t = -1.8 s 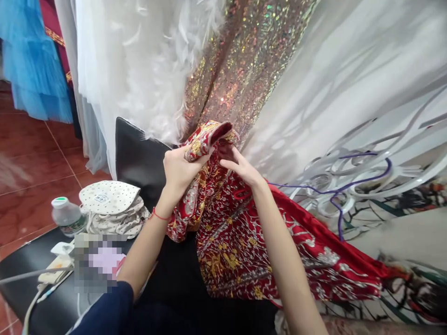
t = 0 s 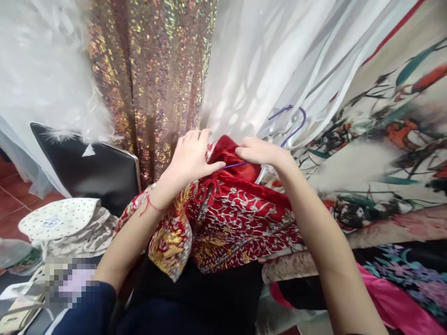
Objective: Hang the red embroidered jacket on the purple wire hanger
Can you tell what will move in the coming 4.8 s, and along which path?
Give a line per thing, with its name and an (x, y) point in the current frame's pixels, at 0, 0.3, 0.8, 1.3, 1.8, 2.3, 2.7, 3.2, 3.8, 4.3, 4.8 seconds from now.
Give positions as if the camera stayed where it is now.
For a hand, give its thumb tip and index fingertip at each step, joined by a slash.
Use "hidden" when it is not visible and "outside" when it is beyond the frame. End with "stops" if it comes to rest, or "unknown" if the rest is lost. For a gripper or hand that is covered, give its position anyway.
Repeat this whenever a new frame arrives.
red embroidered jacket: (178, 214) (187, 215) (202, 196) (190, 185) (126, 175) (172, 177) (187, 179) (235, 168) (222, 169) (212, 172) (201, 177)
left hand: (224, 161)/(213, 146) (240, 158)/(231, 168) (271, 148)/(261, 159) (214, 206)/(201, 197) (175, 148)/(148, 141) (178, 169)/(179, 167) (190, 161)/(190, 149) (212, 156)/(204, 140) (259, 179)/(269, 167) (287, 186)/(273, 175) (282, 184)/(280, 168)
right hand: (236, 153)/(238, 162) (276, 160)/(262, 160) (270, 187)/(277, 193) (280, 186)/(271, 187) (276, 188)/(268, 189) (283, 194)/(277, 198) (318, 193)/(314, 194) (308, 228)/(316, 223) (305, 223)/(310, 221) (315, 218)/(313, 213) (308, 204)/(306, 201)

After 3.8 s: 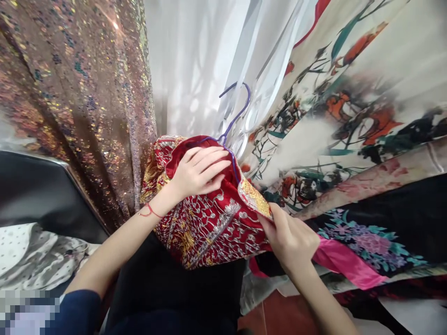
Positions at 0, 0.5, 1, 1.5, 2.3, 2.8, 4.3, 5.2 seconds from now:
red embroidered jacket: (178, 166) (170, 170) (164, 176) (172, 175) (200, 185) (198, 188) (207, 187) (199, 185)
left hand: (218, 170)/(225, 157) (245, 174)/(233, 163) (244, 172)/(240, 156) (234, 155)/(239, 155) (225, 210)/(215, 195) (217, 210)/(213, 217) (198, 215)/(195, 214) (196, 212)/(189, 212)
right hand: (264, 209)/(268, 206) (274, 200)/(272, 196) (269, 187)/(268, 184) (251, 199)/(245, 199) (263, 179)/(262, 178) (259, 182)/(249, 182) (257, 231)/(262, 239) (239, 217)/(254, 213)

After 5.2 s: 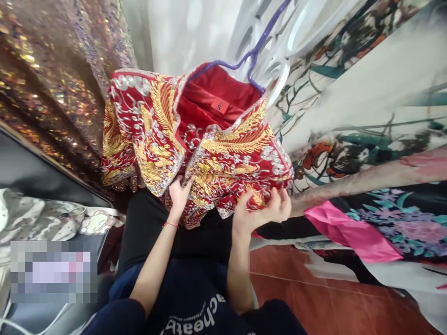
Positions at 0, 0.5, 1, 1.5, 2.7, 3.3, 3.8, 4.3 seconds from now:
red embroidered jacket: (197, 149) (200, 151) (205, 150) (207, 151) (208, 147) (210, 145) (212, 147) (213, 147)
left hand: (193, 179)/(186, 179) (169, 177)/(165, 173) (201, 209)/(206, 205) (194, 191)/(189, 184) (179, 203)/(183, 203) (186, 208)/(185, 209) (185, 213)/(184, 210) (186, 214)/(181, 220)
right hand: (244, 189)/(264, 185) (203, 171)/(237, 154) (216, 169)/(243, 152) (220, 179)/(245, 162) (185, 211)/(187, 210) (187, 211)/(189, 208) (189, 211)/(193, 204) (188, 213)/(188, 211)

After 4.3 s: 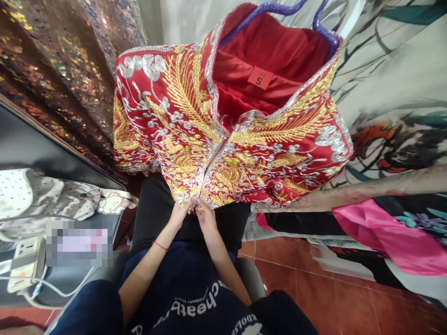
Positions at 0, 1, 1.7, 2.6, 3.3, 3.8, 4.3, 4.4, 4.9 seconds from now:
red embroidered jacket: (227, 130) (227, 130) (236, 135) (229, 132) (225, 141) (220, 138) (217, 139) (215, 138) (226, 146)
left hand: (196, 200)/(191, 205) (198, 206)/(195, 199) (196, 208)/(195, 204) (195, 210)/(191, 225) (197, 200)/(196, 204) (201, 199)/(198, 203) (207, 189)/(204, 188) (205, 182)/(199, 187) (177, 82)/(165, 46)
right hand: (198, 199)/(198, 198) (198, 203)/(198, 210) (197, 204)/(198, 213) (206, 190)/(202, 197) (203, 186)/(195, 192) (224, 149)/(207, 150) (232, 122)/(214, 133) (230, 120)/(214, 138) (291, 133)/(313, 120)

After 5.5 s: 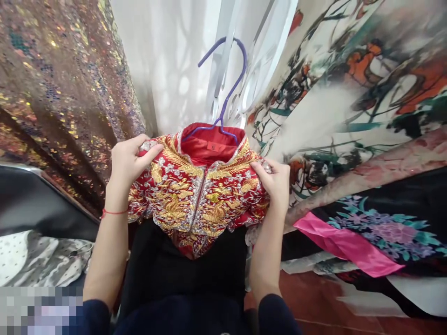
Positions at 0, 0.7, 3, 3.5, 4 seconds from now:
left hand: (161, 144)/(150, 151) (156, 154)/(136, 165) unknown
right hand: (252, 159)/(267, 174) (243, 159)/(262, 170) (244, 166)/(262, 177) (244, 166)/(261, 178) (245, 162)/(256, 165)

